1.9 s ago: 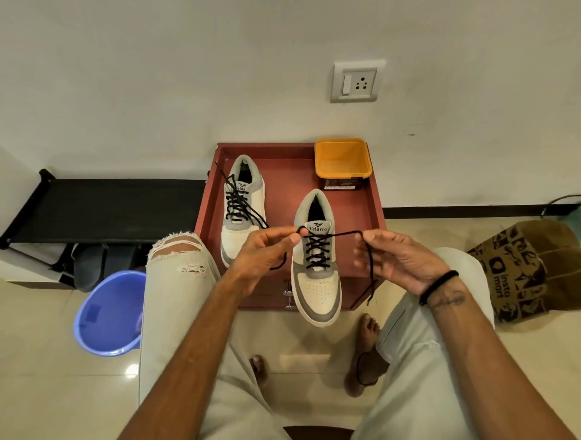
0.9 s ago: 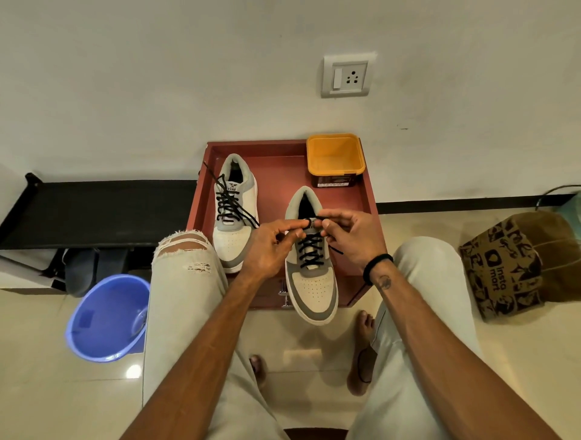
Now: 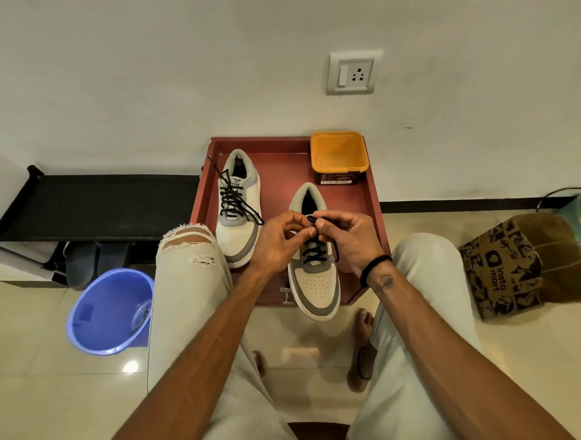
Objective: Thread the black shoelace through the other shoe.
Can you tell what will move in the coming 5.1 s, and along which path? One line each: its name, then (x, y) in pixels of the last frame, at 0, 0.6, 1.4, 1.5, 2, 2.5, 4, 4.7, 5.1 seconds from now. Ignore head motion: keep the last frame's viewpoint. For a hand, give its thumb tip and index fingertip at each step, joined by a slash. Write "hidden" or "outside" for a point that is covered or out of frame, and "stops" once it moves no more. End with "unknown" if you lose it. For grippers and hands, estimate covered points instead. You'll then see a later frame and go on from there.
left hand: (313, 230)/(309, 224) (308, 227)/(310, 218) (303, 222)/(309, 215) (305, 226)/(311, 217) (292, 217)/(292, 211) (283, 219)/(281, 214) (282, 217)/(282, 215) (286, 214)/(289, 213) (280, 211)/(282, 211)
right hand: (320, 224)/(316, 216) (321, 235)/(313, 229) (319, 230)/(322, 227) (318, 230)/(320, 228) (325, 242)/(330, 239) (336, 256)/(340, 257) (343, 208)/(344, 211) (323, 209)/(325, 210) (327, 210)/(327, 213)

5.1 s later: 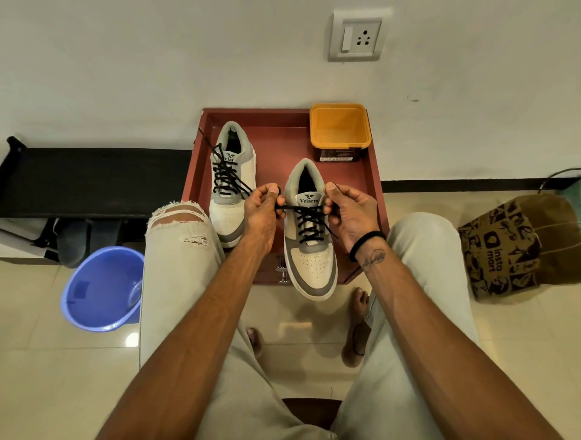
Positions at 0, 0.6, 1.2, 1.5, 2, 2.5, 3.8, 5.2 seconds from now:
white and grey sneaker: (309, 230) (309, 230) (307, 232) (303, 234) (298, 236) (283, 247) (261, 221) (242, 222)
white and grey sneaker: (232, 182) (232, 182) (232, 182) (232, 182) (229, 186) (243, 170) (296, 192) (286, 210)
black shoelace: (309, 215) (308, 215) (308, 216) (302, 222) (298, 226) (284, 235) (264, 208) (236, 197)
left hand: (276, 189)/(278, 189) (272, 195)/(270, 191) (314, 225)/(302, 188) (304, 225)/(293, 192) (294, 222)/(278, 194) (279, 238)/(274, 206) (256, 209)/(250, 186) (243, 269)/(245, 247)
right hand: (325, 189)/(325, 191) (335, 190)/(340, 191) (317, 194)/(315, 195) (293, 178)/(292, 180) (222, 178)/(228, 148) (245, 154)/(246, 143) (264, 170)/(283, 169) (270, 224)/(272, 214)

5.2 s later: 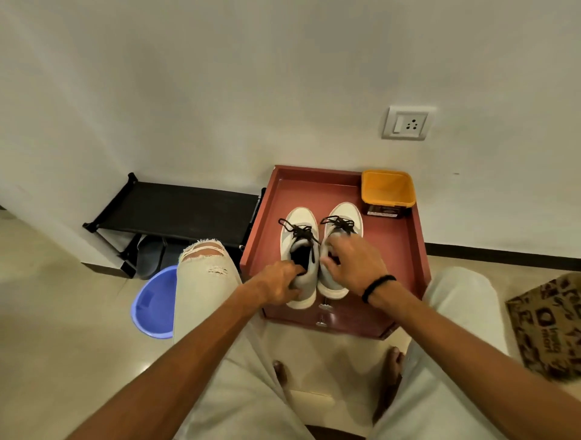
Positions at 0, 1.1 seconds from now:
white and grey sneaker: (300, 255) (199, 182)
white and grey sneaker: (340, 248) (231, 178)
black shoelace: (300, 232) (197, 158)
left hand: (298, 294)/(301, 276) (197, 214)/(197, 214)
right hand: (327, 256)/(329, 249) (233, 217)/(229, 215)

